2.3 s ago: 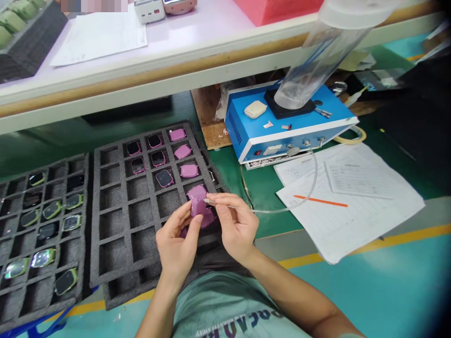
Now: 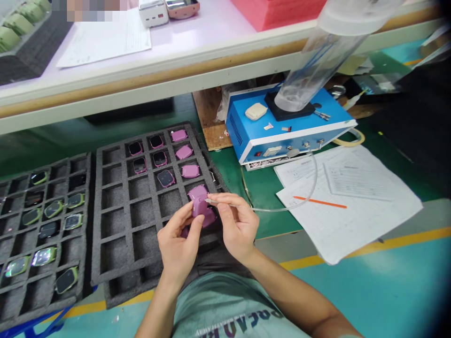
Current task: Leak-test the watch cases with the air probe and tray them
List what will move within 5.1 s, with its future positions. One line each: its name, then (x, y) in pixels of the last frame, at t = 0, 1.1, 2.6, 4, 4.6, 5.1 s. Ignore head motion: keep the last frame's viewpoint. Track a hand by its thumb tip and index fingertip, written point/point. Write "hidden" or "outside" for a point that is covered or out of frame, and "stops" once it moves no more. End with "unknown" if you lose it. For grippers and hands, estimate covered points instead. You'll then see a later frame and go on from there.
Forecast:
left hand: (202, 216)/(195, 202) (202, 216)/(195, 202) (201, 213)/(193, 199) (202, 213)/(194, 200) (202, 213)/(193, 200) (191, 212)/(188, 199)

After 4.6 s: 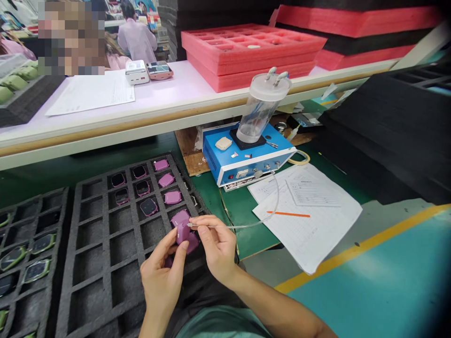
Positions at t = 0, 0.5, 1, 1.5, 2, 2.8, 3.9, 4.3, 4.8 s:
purple watch case: (183, 232) (184, 231) (156, 236) stops
purple watch case: (149, 207) (149, 207) (146, 215) (144, 211) (182, 232) (184, 229) (186, 227) (186, 227) (181, 234)
left hand: (187, 240)/(178, 228) (176, 240)/(173, 227) (145, 218)/(146, 212) (142, 216)/(142, 202) (184, 240)/(174, 227) (187, 241)/(180, 228) (185, 238)/(177, 226) (185, 237)/(177, 225) (183, 241)/(179, 227)

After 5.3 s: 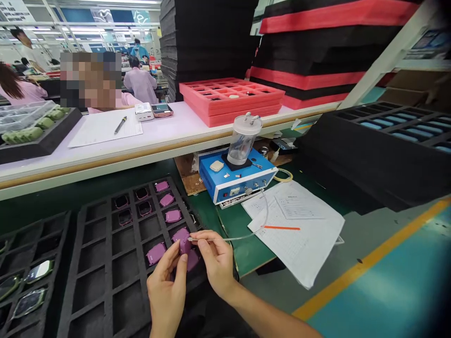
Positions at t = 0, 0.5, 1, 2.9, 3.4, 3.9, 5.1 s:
purple watch case: (185, 245) (185, 245) (187, 246) hidden hidden (154, 231) (154, 229)
dark pen: (121, 125) (121, 125) (121, 125) hidden hidden (109, 122) hidden
left hand: (185, 255)/(179, 241) (186, 254)/(180, 241) (187, 256)/(182, 242) (161, 247)/(159, 239) (155, 245)/(158, 236) (148, 237)/(152, 229) unknown

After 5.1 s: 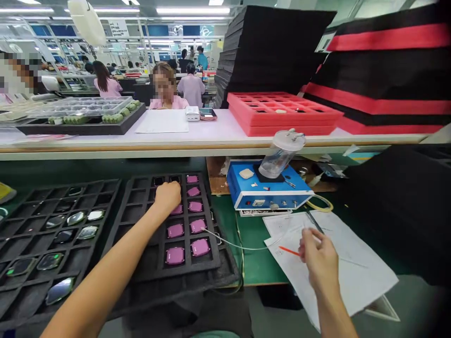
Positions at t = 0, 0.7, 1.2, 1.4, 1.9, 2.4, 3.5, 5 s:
air probe with clear tube: (206, 230) (205, 223) (208, 235) (207, 236) (208, 238) stops
purple watch case: hidden (195, 222) (202, 224) (202, 223) (203, 223) (203, 223) (204, 224) (200, 226)

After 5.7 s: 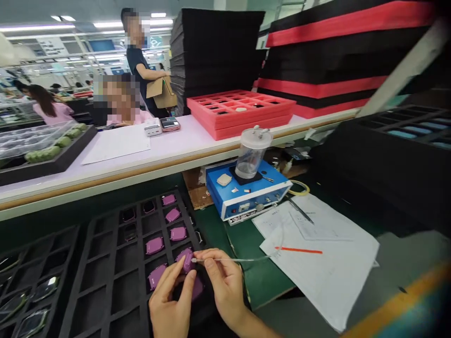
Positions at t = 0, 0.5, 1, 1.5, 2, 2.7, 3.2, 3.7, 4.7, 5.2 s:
air probe with clear tube: (197, 260) (200, 257) (200, 255) (201, 254) (201, 254) (199, 256) (204, 263) (207, 265) (204, 260) (204, 259)
purple watch case: (187, 260) (187, 257) (185, 257) (185, 256) (185, 256) (184, 257) (155, 226) (156, 222) stops
purple watch case: (148, 207) (148, 207) (148, 207) (148, 207) (148, 207) (148, 207) (148, 208) (149, 210) (189, 262) (191, 263)
left hand: (194, 270)/(186, 258) (194, 267)/(185, 256) (194, 264)/(183, 253) (193, 265)/(182, 253) (194, 265)/(182, 253) (195, 269)/(188, 256) (156, 218)/(157, 216) (158, 197)/(156, 201) (188, 265)/(181, 261) (196, 272)/(186, 270)
right hand: (208, 258)/(200, 260) (209, 255)/(201, 256) (208, 252)/(201, 253) (209, 253)/(203, 253) (209, 253)/(202, 253) (210, 255)/(202, 256) (213, 262)/(206, 262) (221, 261)/(212, 262) (217, 265)/(211, 264) (215, 265)/(209, 261)

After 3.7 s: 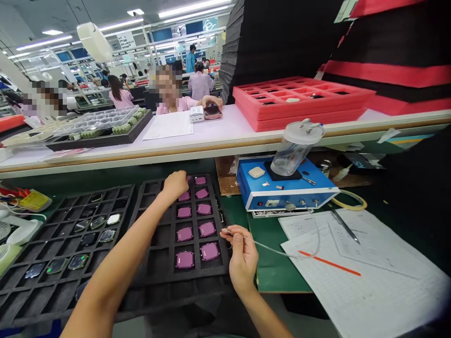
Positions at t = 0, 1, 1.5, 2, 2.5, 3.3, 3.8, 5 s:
purple watch case: (185, 180) (212, 225) stops
left hand: (193, 171)/(191, 175) (210, 226)/(204, 224) (216, 233)/(208, 230) stops

